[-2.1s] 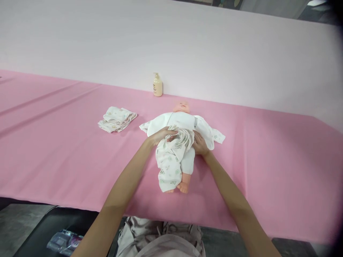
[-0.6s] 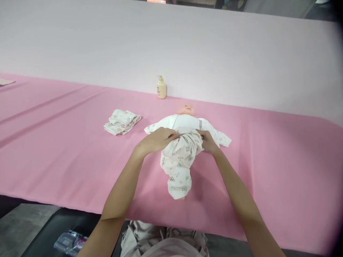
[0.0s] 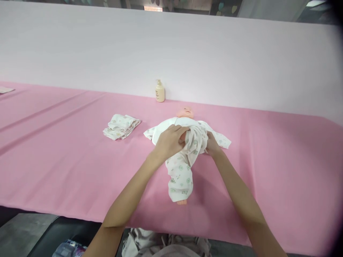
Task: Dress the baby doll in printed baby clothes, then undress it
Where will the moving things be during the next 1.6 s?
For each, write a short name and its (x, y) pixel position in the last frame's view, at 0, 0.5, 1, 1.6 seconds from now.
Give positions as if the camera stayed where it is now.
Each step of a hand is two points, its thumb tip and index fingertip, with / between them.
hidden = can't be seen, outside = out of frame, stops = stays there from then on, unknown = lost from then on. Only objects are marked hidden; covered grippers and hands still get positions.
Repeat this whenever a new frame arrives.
printed white baby pants: (184, 161) (186, 162) (188, 158) (190, 165)
left hand: (179, 141)/(189, 131) (188, 143)/(191, 143) (216, 191)/(216, 198) (194, 138)/(194, 142)
right hand: (195, 138)/(194, 136) (201, 152)/(195, 145) (204, 136)/(201, 133) (202, 133)/(197, 139)

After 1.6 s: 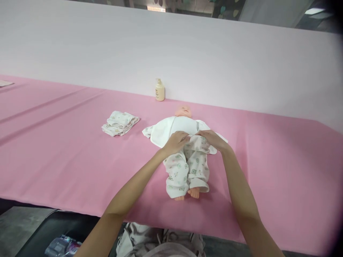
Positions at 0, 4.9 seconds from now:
printed white baby pants: (186, 163) (182, 156)
left hand: (191, 136)/(191, 140) (160, 124)/(157, 126)
right hand: (199, 131)/(194, 137) (204, 129)/(207, 131)

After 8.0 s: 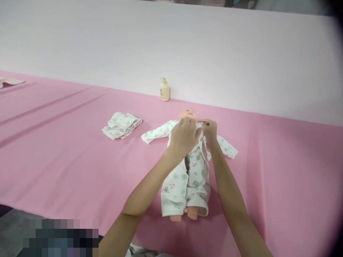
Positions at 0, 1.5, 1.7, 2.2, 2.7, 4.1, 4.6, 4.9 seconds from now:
left hand: (198, 132)/(196, 133) (188, 121)/(188, 121) (187, 121)/(189, 120) (187, 121)/(188, 119) (186, 122)/(186, 119) (188, 127)/(189, 127) stops

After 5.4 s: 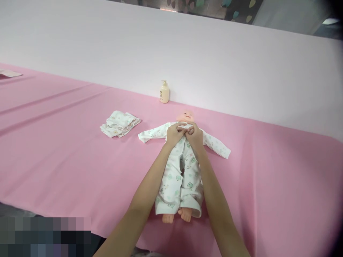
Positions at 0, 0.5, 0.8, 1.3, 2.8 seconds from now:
left hand: (185, 130)/(187, 126) (184, 134)/(185, 129) (184, 139)/(187, 140) (183, 140)/(186, 142) (184, 140)/(186, 135)
right hand: (187, 132)/(187, 124) (191, 130)/(191, 131) (189, 148)/(191, 147) (191, 140)/(190, 141) (185, 143)/(186, 142)

